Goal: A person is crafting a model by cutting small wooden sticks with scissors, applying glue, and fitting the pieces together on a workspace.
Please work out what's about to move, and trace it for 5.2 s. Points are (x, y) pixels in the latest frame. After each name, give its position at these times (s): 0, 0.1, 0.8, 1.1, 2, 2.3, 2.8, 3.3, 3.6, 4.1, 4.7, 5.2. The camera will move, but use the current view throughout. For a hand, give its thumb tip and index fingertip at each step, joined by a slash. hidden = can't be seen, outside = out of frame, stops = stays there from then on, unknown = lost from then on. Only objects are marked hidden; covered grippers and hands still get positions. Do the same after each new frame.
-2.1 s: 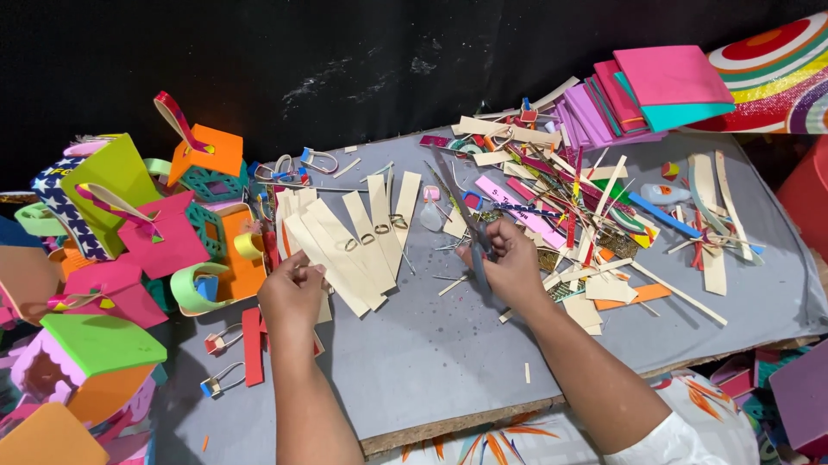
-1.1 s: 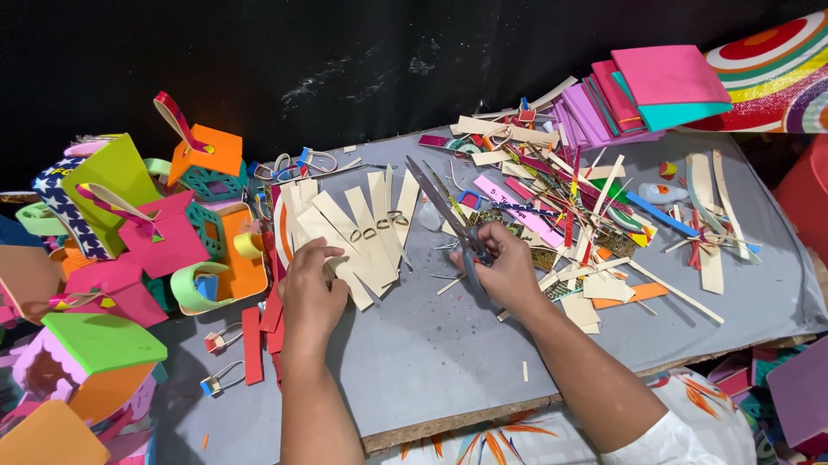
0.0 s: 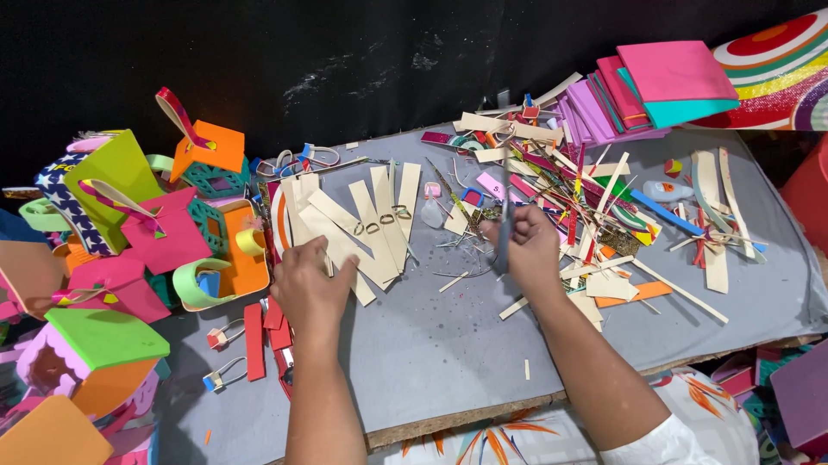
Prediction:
grey-handled scissors: (505, 207) (531, 187) (514, 184) (509, 184) (497, 193) (497, 194) (492, 195) (508, 195) (505, 201) (492, 205) (484, 207) (480, 214)
plain cream strip: (342, 245) (344, 246) (330, 229) (330, 229) (301, 231) (306, 221) (306, 229) (313, 233) (313, 233) (313, 233) (313, 233) (320, 202)
cream strip with ring: (352, 230) (352, 230) (346, 216) (358, 214) (338, 221) (341, 226) (341, 226) (332, 228) (334, 220) (337, 194) (334, 187) (334, 187)
cream strip with ring: (373, 230) (373, 230) (369, 215) (371, 208) (343, 206) (354, 220) (354, 220) (354, 220) (351, 218) (358, 197) stops
cream strip with ring: (387, 216) (387, 216) (384, 208) (381, 200) (354, 204) (356, 207) (361, 211) (361, 211) (362, 208) (372, 194) stops
cream strip with ring: (405, 209) (405, 209) (407, 208) (397, 208) (371, 209) (388, 208) (388, 208) (388, 208) (390, 205) (406, 196) (410, 189) (410, 189)
left hand: (354, 264)/(325, 244) (349, 268)/(319, 240) (372, 260)/(378, 228) (417, 266)/(403, 248) (353, 272)/(345, 262) (334, 260)/(319, 251) (309, 268)/(291, 251) (346, 259)/(338, 247) (387, 248)/(348, 236) (401, 227)/(346, 208) (402, 228)/(380, 229) (371, 230)/(352, 224)
right hand: (473, 230)/(497, 222) (495, 213)/(512, 214) (484, 219)/(501, 216) (479, 221)/(497, 219) (472, 229)/(491, 224) (471, 229)/(489, 224) (468, 232)/(488, 225) (478, 234)/(494, 219) (474, 237)/(492, 218) (469, 242)/(486, 223) (464, 246)/(482, 226) (460, 250)/(478, 231)

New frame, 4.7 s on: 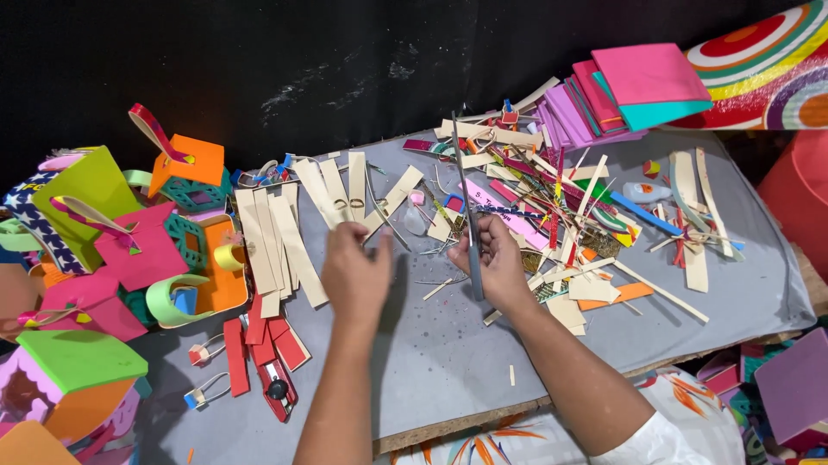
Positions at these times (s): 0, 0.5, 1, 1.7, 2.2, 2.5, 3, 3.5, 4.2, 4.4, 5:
grey-handled scissors: (468, 213) (464, 219) (438, 272) (420, 265) (410, 278) (409, 277) (408, 273) (409, 275) (403, 279) stops
plain cream strip: (299, 251) (301, 213) (300, 239) (279, 233) (277, 233) (277, 232) (293, 220) (284, 216) (295, 211) stops
left hand: (387, 235)/(366, 237) (357, 238)/(338, 232) (340, 257)/(259, 221) (319, 246)/(321, 224) (316, 250)/(305, 233) (318, 248)/(309, 242) (358, 256)/(329, 233) (356, 260)/(317, 231) stops
right hand: (449, 252)/(467, 231) (445, 256)/(463, 237) (426, 299)/(428, 284) (429, 300)/(430, 285) (425, 312)/(433, 295) (425, 314)/(434, 295) (424, 309)/(435, 291) (425, 314)/(436, 302) (417, 316)/(431, 310) (417, 314)/(429, 309) (414, 319)/(429, 303)

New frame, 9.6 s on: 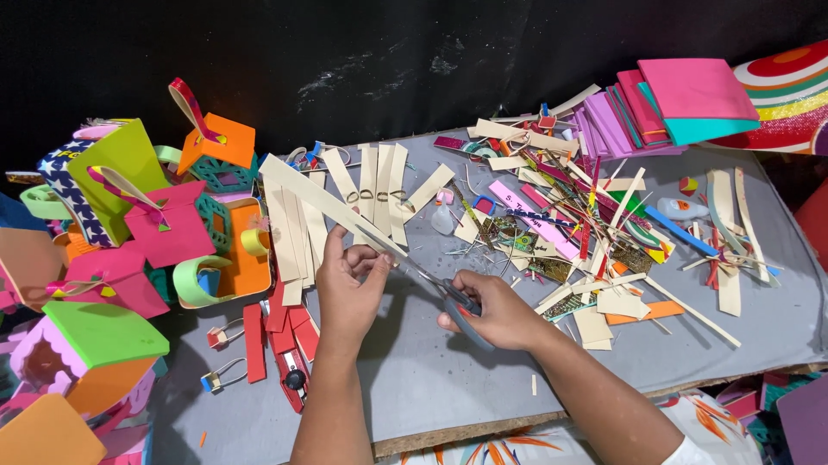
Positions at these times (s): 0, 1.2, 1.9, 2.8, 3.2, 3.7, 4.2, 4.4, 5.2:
left hand: (381, 259)/(351, 224) (385, 260)/(353, 227) (385, 261)/(352, 225) (385, 261)/(353, 225) (384, 262)/(352, 227) (385, 259)/(353, 226) (383, 260)/(345, 222) (384, 259)/(340, 221) (370, 253)/(324, 221)

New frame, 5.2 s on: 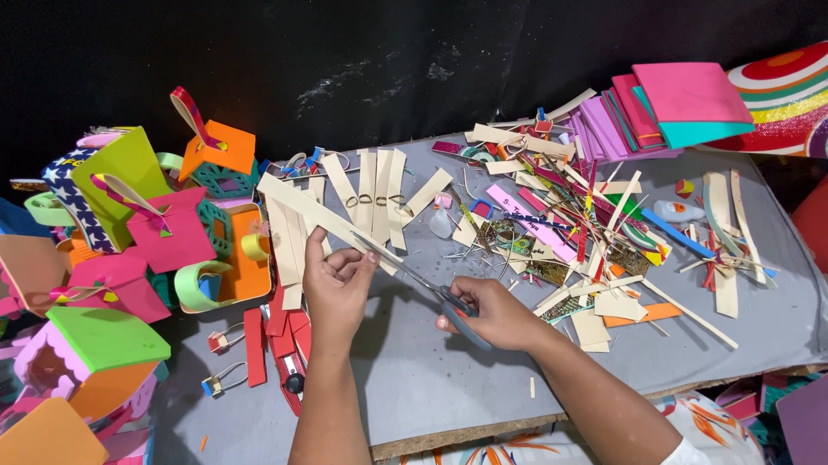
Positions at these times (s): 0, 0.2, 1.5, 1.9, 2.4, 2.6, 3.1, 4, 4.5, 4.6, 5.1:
plain cream strip: (327, 221) (327, 219) (326, 224) (327, 224) (325, 232) (334, 233) (346, 234) (352, 241) (357, 243) (357, 243) (353, 251)
left hand: (368, 258)/(323, 226) (368, 257)/(323, 226) (361, 257)/(315, 226) (361, 256)/(317, 226) (344, 254)/(301, 227) (350, 253)/(310, 225) (360, 256)/(322, 227) (355, 250)/(309, 224) (356, 251)/(316, 225) (358, 251)/(316, 226) (341, 250)/(295, 224)

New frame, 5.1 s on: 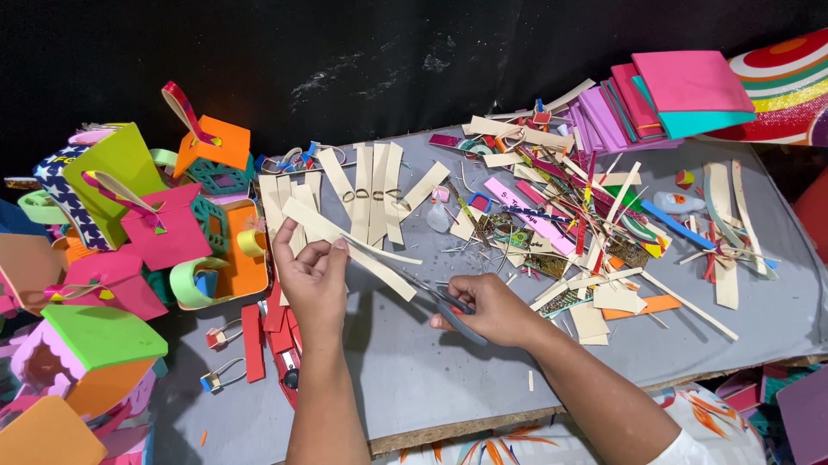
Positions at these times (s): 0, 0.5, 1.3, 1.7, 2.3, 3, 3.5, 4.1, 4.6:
plain cream strip: (351, 247) (369, 248) (366, 256) (367, 258) (386, 263) (386, 263) (386, 269) (401, 276) (416, 283)
left hand: (338, 246)/(291, 220) (359, 249)/(314, 221) (337, 243)/(283, 215) (338, 242)/(295, 216) (358, 247)/(320, 217) (358, 245)/(321, 216) (345, 243)/(302, 221) (361, 243)/(335, 227) (378, 246)/(356, 228)
right hand: (434, 321)/(455, 315) (435, 317)/(455, 313) (433, 322)/(454, 316) (432, 321)/(453, 317) (437, 319)/(454, 312) (438, 318)/(453, 312) (438, 318)/(453, 313) (448, 311)/(456, 307) (443, 311)/(455, 305)

